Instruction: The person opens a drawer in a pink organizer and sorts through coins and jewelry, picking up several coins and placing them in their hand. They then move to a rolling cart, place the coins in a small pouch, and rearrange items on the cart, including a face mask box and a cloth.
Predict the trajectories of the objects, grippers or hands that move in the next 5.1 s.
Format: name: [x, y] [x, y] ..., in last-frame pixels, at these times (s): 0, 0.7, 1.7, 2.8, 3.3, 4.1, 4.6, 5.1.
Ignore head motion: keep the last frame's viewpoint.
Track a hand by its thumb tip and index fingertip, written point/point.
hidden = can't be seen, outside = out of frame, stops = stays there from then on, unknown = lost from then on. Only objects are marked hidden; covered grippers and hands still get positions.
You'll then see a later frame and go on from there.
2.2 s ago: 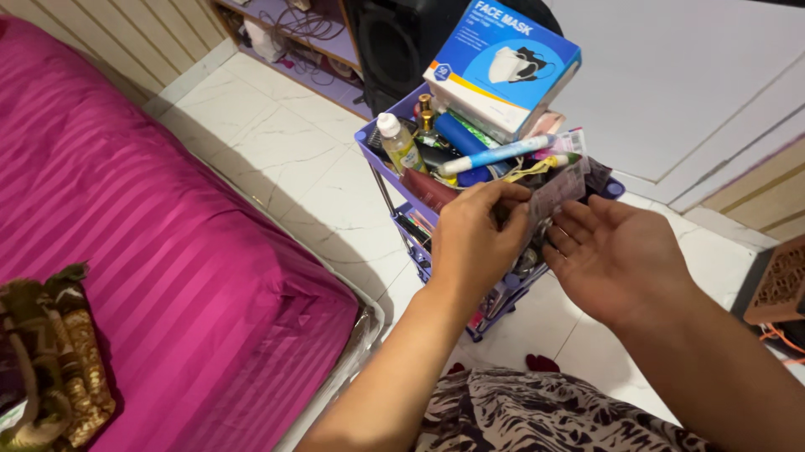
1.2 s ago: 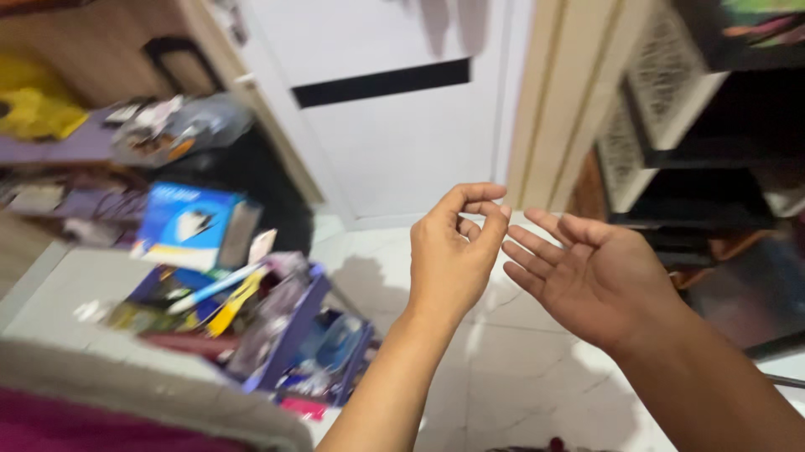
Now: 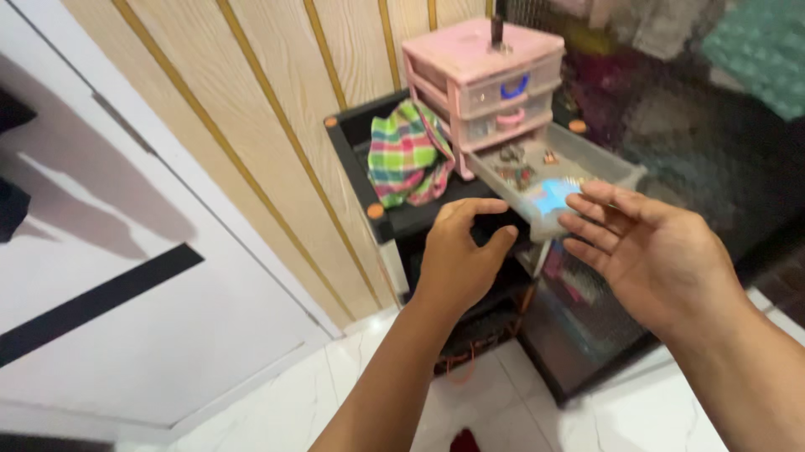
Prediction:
pink mini drawer organizer: [484, 88] [484, 88] [514, 65] [537, 56] [532, 50] [562, 26] stops
clear drawer with green handle: [553, 182] [553, 182] [553, 163] [525, 133] [520, 140] [519, 154] stops
small dark bottle: [497, 31] [497, 31] [497, 31] [497, 31] [497, 31] [497, 31] [500, 43] [490, 56]
small silver brooch: [502, 49] [502, 49] [502, 49] [502, 49] [502, 49] [502, 49] [519, 57] hidden
left hand: [509, 230]/[497, 204] [492, 105]/[472, 99] [492, 100]/[475, 94] [500, 86]/[477, 75] [495, 107]/[474, 92] [473, 106]/[469, 86] [494, 49]/[511, 33] [494, 51]/[486, 43]
right hand: [628, 189]/[586, 188] [625, 178]/[621, 188] [585, 167]/[585, 170] [512, 149]/[522, 115] [512, 147]/[509, 140] [582, 37]/[582, 37] [527, 61]/[523, 49] [524, 70]/[523, 68]

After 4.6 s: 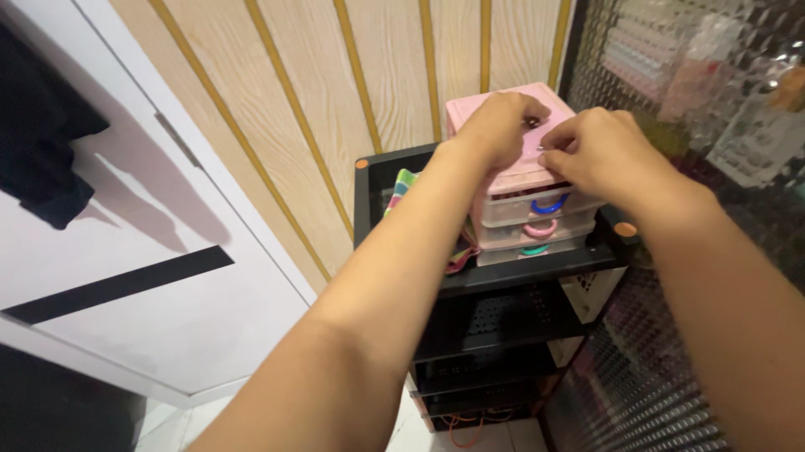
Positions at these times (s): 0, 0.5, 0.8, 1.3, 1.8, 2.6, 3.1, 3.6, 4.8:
small dark bottle: [532, 122] [508, 142] [490, 157] [455, 187] [352, 253] outside outside outside outside
small silver brooch: [543, 149] hidden hidden hidden [475, 174] [13, 354] outside outside hidden
left hand: [521, 130]/[548, 113] [520, 132]/[514, 121] [488, 125]/[485, 113] [455, 200]/[446, 160] [368, 263]/[349, 211] outside outside outside outside
right hand: [547, 160]/[551, 140] [544, 167]/[547, 162] [531, 182]/[538, 173] [527, 183]/[532, 170] [479, 157]/[476, 162] [35, 335]/[30, 330] outside outside outside

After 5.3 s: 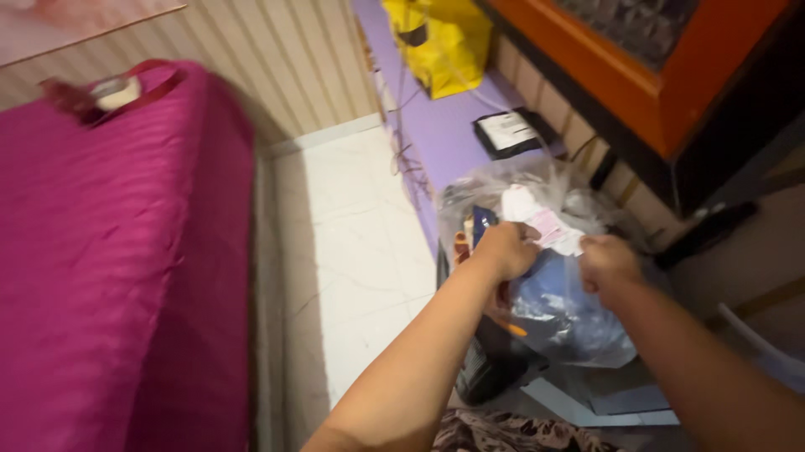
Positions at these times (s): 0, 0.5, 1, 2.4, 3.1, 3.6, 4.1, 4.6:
crumpled white tissue: [531, 213] [573, 216] [565, 203] [501, 203] [492, 217] [494, 211] [495, 217] [486, 215]
left hand: [539, 247]/[535, 234] [553, 273]/[565, 262] [563, 216]/[550, 178] [484, 228]/[498, 212] [472, 220]/[470, 211] [474, 219]/[468, 187] [471, 212]/[449, 182] [461, 231]/[441, 199]
right hand: [584, 237]/[580, 250] [642, 223]/[647, 224] [588, 190]/[579, 187] [513, 225]/[520, 210] [503, 218]/[505, 224] [508, 236]/[491, 215] [628, 234]/[639, 234] [621, 243]/[632, 233]

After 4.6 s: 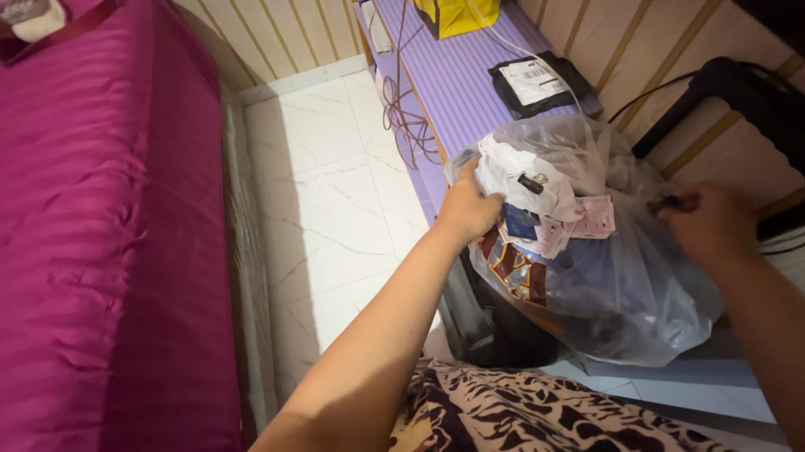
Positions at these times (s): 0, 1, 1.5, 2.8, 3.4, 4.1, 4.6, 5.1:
crumpled white tissue: [522, 180] [516, 171] [504, 170] [510, 157] [504, 157] [508, 152] [505, 151] [529, 163]
dark blue wrapper: [521, 222] [517, 217] [540, 152] [529, 181] [536, 181] [545, 181] [545, 181] hidden
pink paper slip: [594, 216] [594, 216] hidden [581, 213] [546, 181] [528, 190] [528, 189] hidden
pink paper slip: [551, 237] [551, 237] [551, 237] [551, 237] [551, 237] [551, 237] [585, 241] [580, 190]
translucent plastic bag: [591, 245] [594, 244] [581, 258] [590, 247] [591, 251] [593, 239] [582, 237] [607, 249]
left hand: [497, 199]/[472, 159] [478, 194]/[475, 166] [486, 185]/[493, 183] [506, 201]/[506, 190] [500, 194]/[508, 187] [500, 194]/[503, 184] [502, 198]/[507, 182] [525, 190]/[529, 181]
right hand: [667, 215]/[680, 204] [527, 236]/[521, 212] [560, 175]/[570, 153] [558, 234]/[591, 191] [538, 197]/[541, 155] [561, 240]/[577, 247] [596, 253]/[600, 260] [581, 197]/[582, 199]

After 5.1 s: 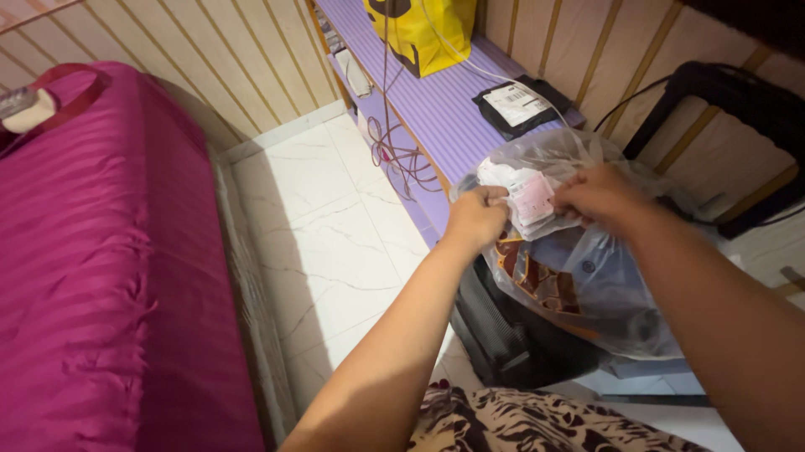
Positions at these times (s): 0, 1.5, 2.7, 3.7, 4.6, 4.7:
translucent plastic bag: [585, 245] [551, 192] stops
left hand: [500, 203]/[503, 193] outside unknown
right hand: [555, 200]/[557, 202] outside unknown

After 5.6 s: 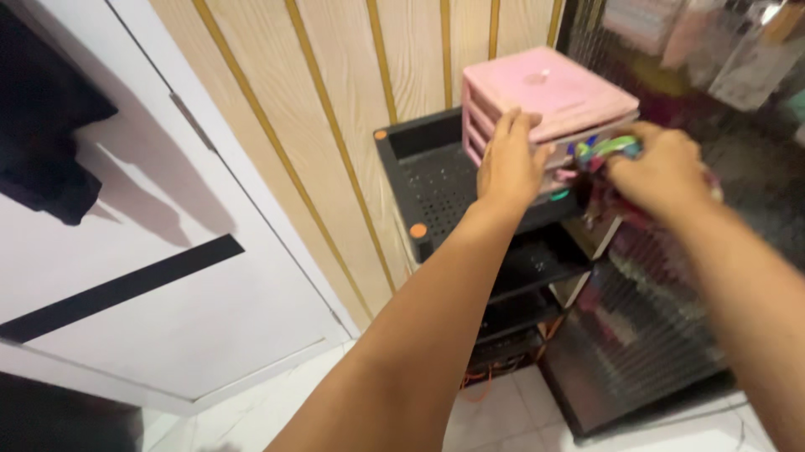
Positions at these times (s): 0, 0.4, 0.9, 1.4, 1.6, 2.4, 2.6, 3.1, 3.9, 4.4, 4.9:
purple rolling cart: hidden hidden hidden outside outside outside outside outside outside [247, 380] [312, 307]
pink mini drawer organizer: [548, 119] [542, 115] [519, 127] hidden hidden hidden hidden hidden hidden hidden hidden
colorful plaid cloth: [614, 161] [595, 184] [546, 220] [359, 343] [258, 418] outside outside outside outside outside [295, 412]
left hand: [549, 147]/[539, 115] [534, 187]/[521, 133] [493, 195]/[494, 138] [312, 357]/[305, 317] outside/[172, 417] outside outside outside outside [186, 417]/[172, 378] [263, 324]/[259, 295]
right hand: [621, 158]/[625, 135] [593, 188]/[600, 167] [554, 214]/[546, 192] [360, 328]/[338, 314] [259, 402]/[228, 393] outside outside outside outside [268, 416]/[260, 426] [321, 350]/[311, 368]

